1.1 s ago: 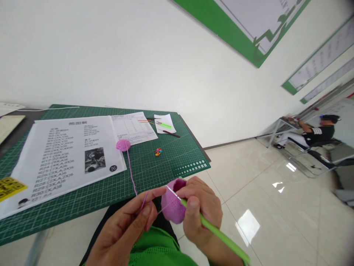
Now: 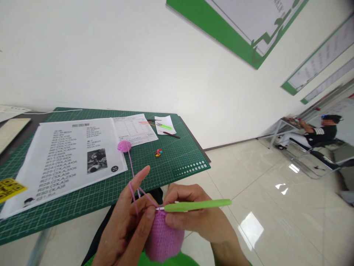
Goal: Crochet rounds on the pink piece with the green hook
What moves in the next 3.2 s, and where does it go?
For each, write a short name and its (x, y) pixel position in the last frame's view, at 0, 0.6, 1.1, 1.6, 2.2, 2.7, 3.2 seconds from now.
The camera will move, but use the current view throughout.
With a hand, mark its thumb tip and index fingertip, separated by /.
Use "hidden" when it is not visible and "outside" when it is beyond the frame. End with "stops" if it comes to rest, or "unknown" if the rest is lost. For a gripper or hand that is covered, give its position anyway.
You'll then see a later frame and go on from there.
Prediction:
green crochet hook: (194, 205) (190, 201) (181, 190) (168, 179) (168, 173) (169, 173) (166, 172)
pink crocheted piece: (164, 235) (165, 236) (161, 223) (150, 216) (146, 215) (147, 213) (147, 210)
left hand: (158, 202)/(145, 169) (154, 197)/(136, 165) (151, 190)/(133, 162) (144, 183)/(125, 159) (146, 182)/(141, 165) (152, 186)/(139, 164) (147, 183)/(130, 160)
right hand: (162, 227)/(166, 221) (178, 220)/(179, 224) outside/(158, 219) outside/(155, 214) unknown

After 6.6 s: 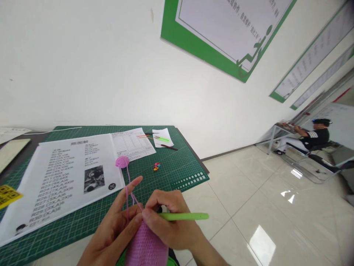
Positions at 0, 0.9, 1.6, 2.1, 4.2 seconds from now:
green crochet hook: (177, 216) (176, 222) (178, 229) (178, 222) (193, 234)
pink crocheted piece: (148, 244) (149, 239) (145, 240) (146, 246) outside
left hand: (146, 215)/(136, 180) (145, 218)/(134, 177) (143, 219)/(131, 178) (140, 224)/(130, 181) unknown
right hand: (142, 220)/(149, 226) (148, 210)/(147, 222) (150, 209)/(145, 224) (149, 211)/(146, 232) (158, 237)/(150, 256)

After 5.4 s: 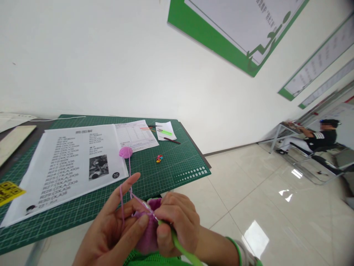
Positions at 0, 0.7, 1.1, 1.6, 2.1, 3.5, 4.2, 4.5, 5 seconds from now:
green crochet hook: (174, 236) (207, 239) (201, 230) (194, 236) (185, 239) (220, 241) (221, 236) (223, 238) (224, 240)
pink crocheted piece: (148, 228) (159, 240) (161, 238) (158, 230) (157, 221) (168, 255) (176, 254) (179, 254) (181, 255)
left hand: (154, 215)/(136, 177) (151, 210)/(146, 178) (155, 216)/(148, 177) (159, 213)/(143, 176) (160, 215)/(146, 177) (163, 234)/(164, 194) (169, 239)/(168, 193) (170, 239)/(169, 192) (171, 241)/(169, 192)
right hand: (162, 232)/(151, 223) (171, 219)/(179, 243) (173, 210)/(177, 233) (165, 203)/(173, 229) (165, 218)/(163, 227) (183, 223)/(212, 240) (191, 219)/(213, 241) (194, 221)/(214, 242) (193, 220)/(214, 244)

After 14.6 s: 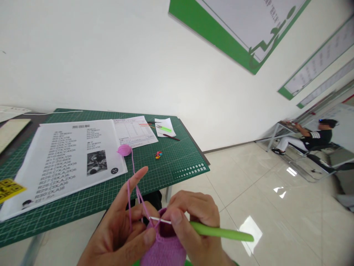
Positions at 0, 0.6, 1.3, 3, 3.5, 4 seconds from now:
green crochet hook: (202, 230) (214, 230) (209, 229) (184, 223) (187, 222) (197, 204)
pink crocheted piece: hidden (167, 245) (167, 244) (151, 219) (157, 207) (165, 207)
right hand: (169, 213)/(164, 233) (182, 211)/(175, 238) (177, 211)/(175, 243) (165, 201)/(154, 204) (176, 194)/(161, 205) (176, 184)/(163, 202)

